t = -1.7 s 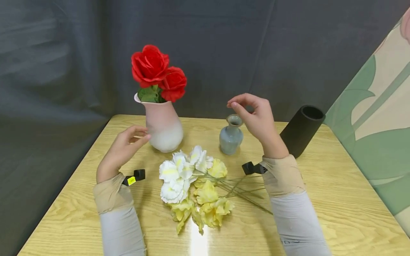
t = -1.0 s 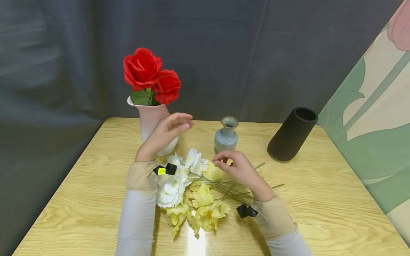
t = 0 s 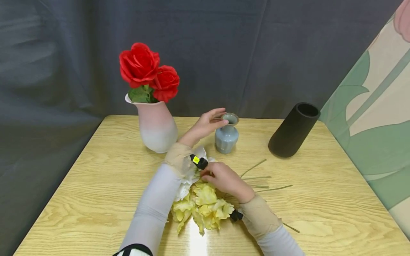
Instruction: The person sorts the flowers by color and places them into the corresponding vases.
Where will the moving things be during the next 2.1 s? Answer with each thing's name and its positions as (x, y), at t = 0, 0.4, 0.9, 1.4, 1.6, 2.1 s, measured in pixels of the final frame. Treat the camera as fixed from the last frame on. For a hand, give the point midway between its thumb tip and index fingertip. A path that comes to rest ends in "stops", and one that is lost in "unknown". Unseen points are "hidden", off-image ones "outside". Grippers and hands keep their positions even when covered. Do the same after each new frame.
white artificial iris flower: (184, 187) (191, 186) (199, 185) (211, 185) (214, 178) (233, 145)
left hand: (231, 115) (236, 119) (235, 129) stops
right hand: (205, 178) (213, 178) (226, 175) (235, 173) (238, 170) (251, 154)

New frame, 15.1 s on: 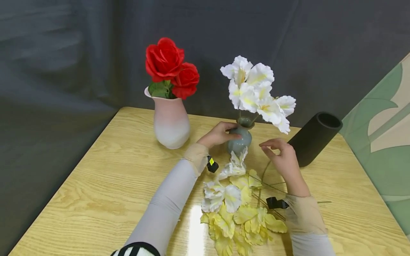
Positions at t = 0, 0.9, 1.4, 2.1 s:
white artificial iris flower: (234, 164) (234, 165) (236, 163) (244, 151)

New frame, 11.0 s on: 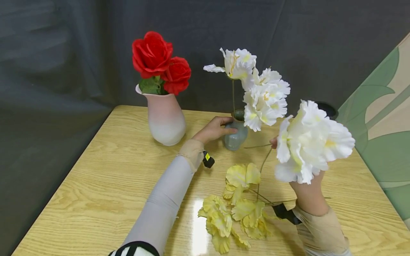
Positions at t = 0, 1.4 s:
white artificial iris flower: (312, 142) (340, 141)
right hand: (285, 143) (296, 130)

